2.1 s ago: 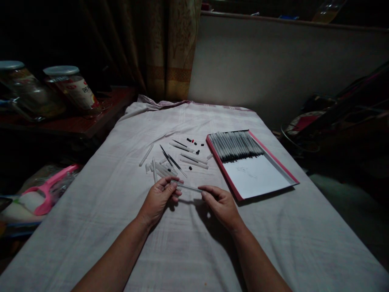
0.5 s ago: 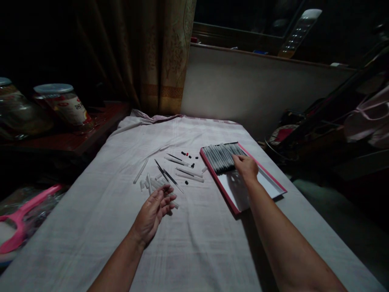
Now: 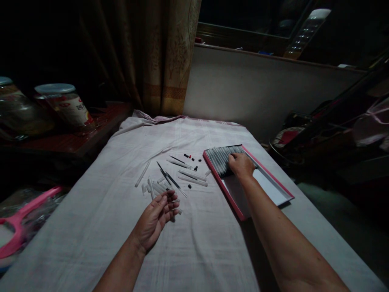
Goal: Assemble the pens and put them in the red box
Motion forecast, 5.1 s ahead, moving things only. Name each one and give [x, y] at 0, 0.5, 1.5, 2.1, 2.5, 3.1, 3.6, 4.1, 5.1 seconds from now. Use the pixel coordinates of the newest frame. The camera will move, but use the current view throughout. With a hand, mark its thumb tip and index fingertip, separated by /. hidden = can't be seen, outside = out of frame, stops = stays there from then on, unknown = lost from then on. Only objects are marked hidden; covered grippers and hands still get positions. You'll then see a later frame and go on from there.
translucent pen barrel: [143, 173] [143, 173] [143, 173] [147, 175] [142, 172] hidden hidden [165, 195] [171, 200]
thin black ink refill: hidden hidden hidden hidden hidden [175, 186] [181, 186] [186, 196] [177, 199]
small black pen plug: [199, 160] [200, 166] [203, 180] stops
left hand: [169, 197]/[172, 193] [167, 195]/[170, 197] [141, 188]/[140, 178] [141, 187]/[146, 181] [137, 186]/[144, 181] unknown
right hand: [230, 155]/[229, 155] [184, 156]/[183, 154] [206, 188]/[200, 183] [207, 197]/[202, 191] [183, 201]/[183, 199] [186, 195]/[187, 194] [194, 196]/[192, 195] [208, 194]/[205, 194] [198, 201]/[193, 189]

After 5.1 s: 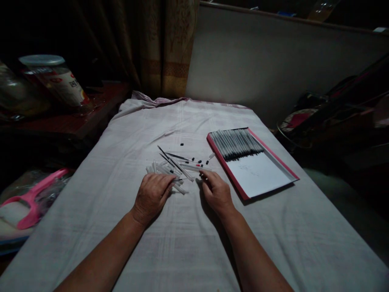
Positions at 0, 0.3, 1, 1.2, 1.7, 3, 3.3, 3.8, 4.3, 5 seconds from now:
translucent pen barrel: [174, 180] [167, 179] [179, 187] [179, 187] [180, 190] [181, 191] [181, 190] [177, 185] [173, 186] [179, 189]
black pen tip: hidden [202, 169] [186, 186] [185, 187] [185, 190] [185, 191] [186, 192] [184, 197] [186, 196] [191, 186]
left hand: [173, 185]/[176, 178] [167, 183]/[170, 178] [177, 193]/[178, 187] [177, 193]/[178, 187] [177, 195]/[179, 189] [179, 195]/[180, 190] [179, 195]/[180, 190] [174, 191]/[176, 186] [171, 190]/[173, 185] [176, 194]/[178, 189]
right hand: [202, 181]/[196, 170] [202, 174]/[200, 173] [188, 190]/[184, 186] [188, 191]/[182, 188] [187, 191]/[182, 194] [188, 193]/[185, 194] [189, 193]/[185, 192] [192, 191]/[187, 192] [187, 196]/[184, 194] [191, 187]/[190, 185]

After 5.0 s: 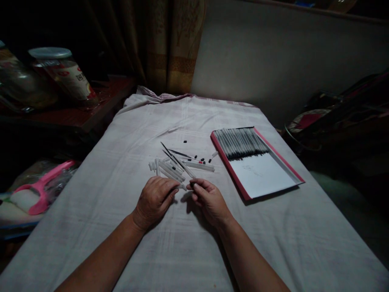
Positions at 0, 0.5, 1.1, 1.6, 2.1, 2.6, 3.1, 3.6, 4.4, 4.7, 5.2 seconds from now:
translucent pen barrel: [181, 186] [182, 186] [183, 187] [183, 188] [183, 188] [183, 189] [184, 189] [177, 175] [180, 177] [181, 178] [180, 188]
left hand: [177, 191]/[180, 186] [178, 192]/[181, 186] [180, 192]/[182, 187] [180, 192]/[182, 188] [180, 193]/[183, 188] [181, 193]/[183, 188] [180, 194]/[184, 189] [158, 172]/[159, 163] [159, 173]/[159, 171] [163, 177]/[162, 173] [170, 190]/[171, 190]
right hand: [193, 185]/[191, 183] [187, 189]/[186, 187] [190, 190]/[186, 188] [190, 191]/[187, 192] [190, 192]/[186, 190] [190, 193]/[186, 190] [190, 190]/[188, 199] [198, 185]/[194, 187] [204, 182]/[200, 178] [203, 182]/[200, 179] [194, 191]/[188, 194]

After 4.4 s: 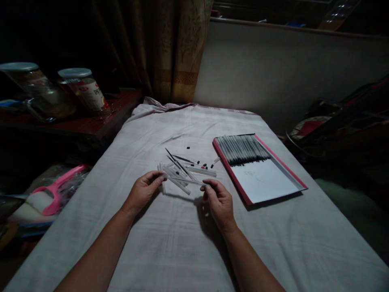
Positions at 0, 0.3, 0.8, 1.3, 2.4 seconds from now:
translucent pen barrel: [184, 181] [185, 182] [183, 192] [187, 189] [203, 171]
left hand: [164, 177]/[164, 175] [168, 181]/[167, 177] [174, 193]/[175, 194] [177, 192]/[177, 188] [172, 182]/[172, 180]
right hand: [206, 186]/[203, 183] [206, 186]/[203, 183] [197, 195]/[191, 198] [203, 188]/[197, 189] [215, 171]/[213, 170]

